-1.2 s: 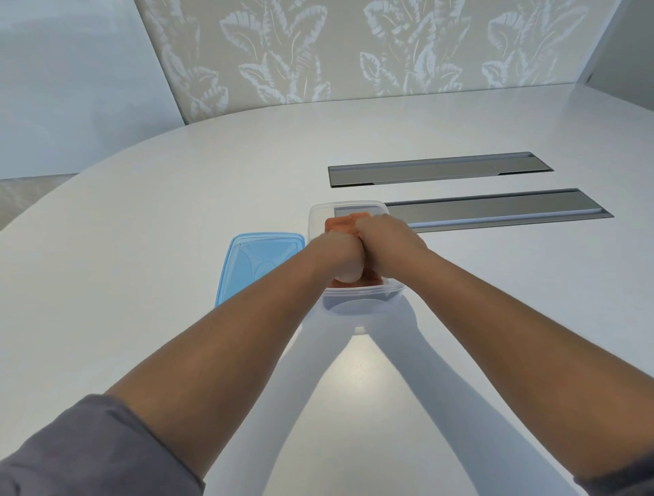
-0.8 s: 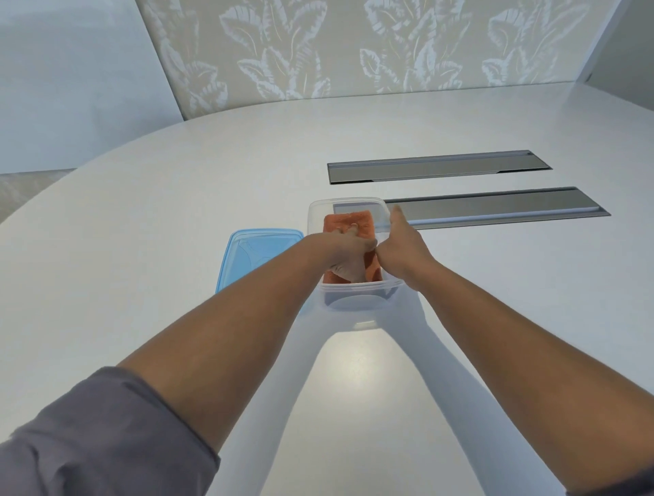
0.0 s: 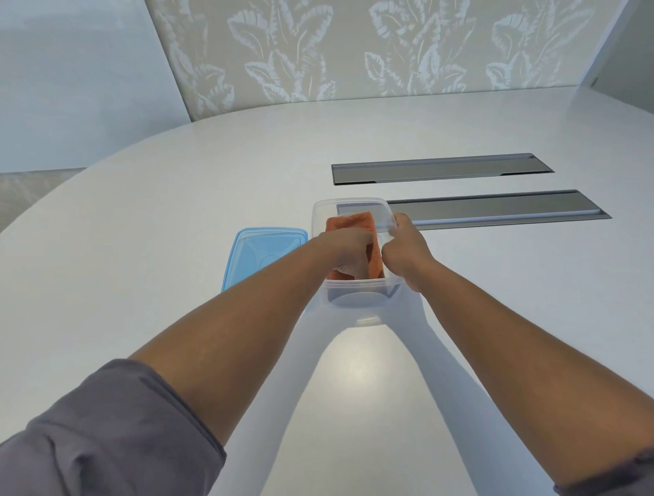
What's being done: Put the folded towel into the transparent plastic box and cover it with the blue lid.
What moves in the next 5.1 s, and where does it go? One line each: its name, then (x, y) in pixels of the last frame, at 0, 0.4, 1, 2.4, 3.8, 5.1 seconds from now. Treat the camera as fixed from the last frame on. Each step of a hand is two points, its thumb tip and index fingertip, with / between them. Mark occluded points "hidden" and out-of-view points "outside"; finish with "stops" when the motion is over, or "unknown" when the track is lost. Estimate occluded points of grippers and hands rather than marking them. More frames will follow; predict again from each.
folded orange towel: (354, 246) (349, 271) stops
blue plastic lid: (266, 266) (266, 266) (262, 272) (279, 213) (350, 256) (352, 263)
transparent plastic box: (357, 252) (354, 255) (353, 263) (350, 270) (352, 275) (352, 277)
left hand: (366, 282)/(369, 253) (294, 234)/(298, 217) (317, 288)/(281, 257) (285, 223)/(292, 172) (300, 244)/(299, 262) (329, 222)/(323, 195)
right hand: (380, 246)/(383, 224) (372, 249)/(388, 218) (368, 259)/(390, 225) (369, 267)/(386, 236) (395, 239)/(388, 253) (396, 244)/(390, 250)

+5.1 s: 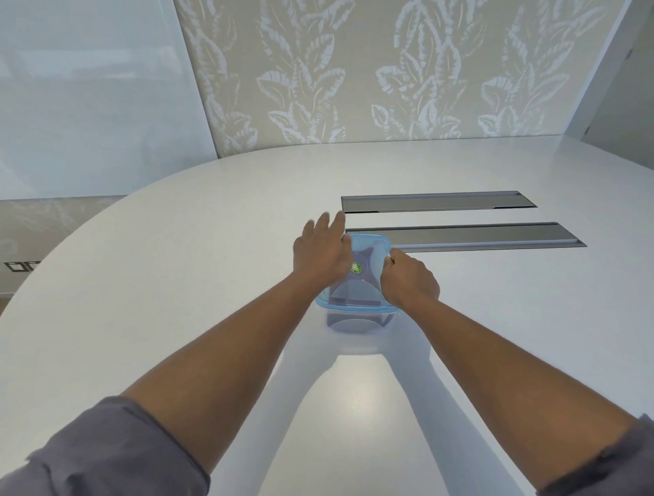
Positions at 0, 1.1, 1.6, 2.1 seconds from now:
left hand: (342, 238)/(337, 217) (348, 251)/(335, 244) (349, 255)/(349, 239) (322, 250)/(325, 255)
right hand: (396, 258)/(391, 264) (358, 253)/(382, 239) (361, 255)/(377, 237) (385, 262)/(379, 260)

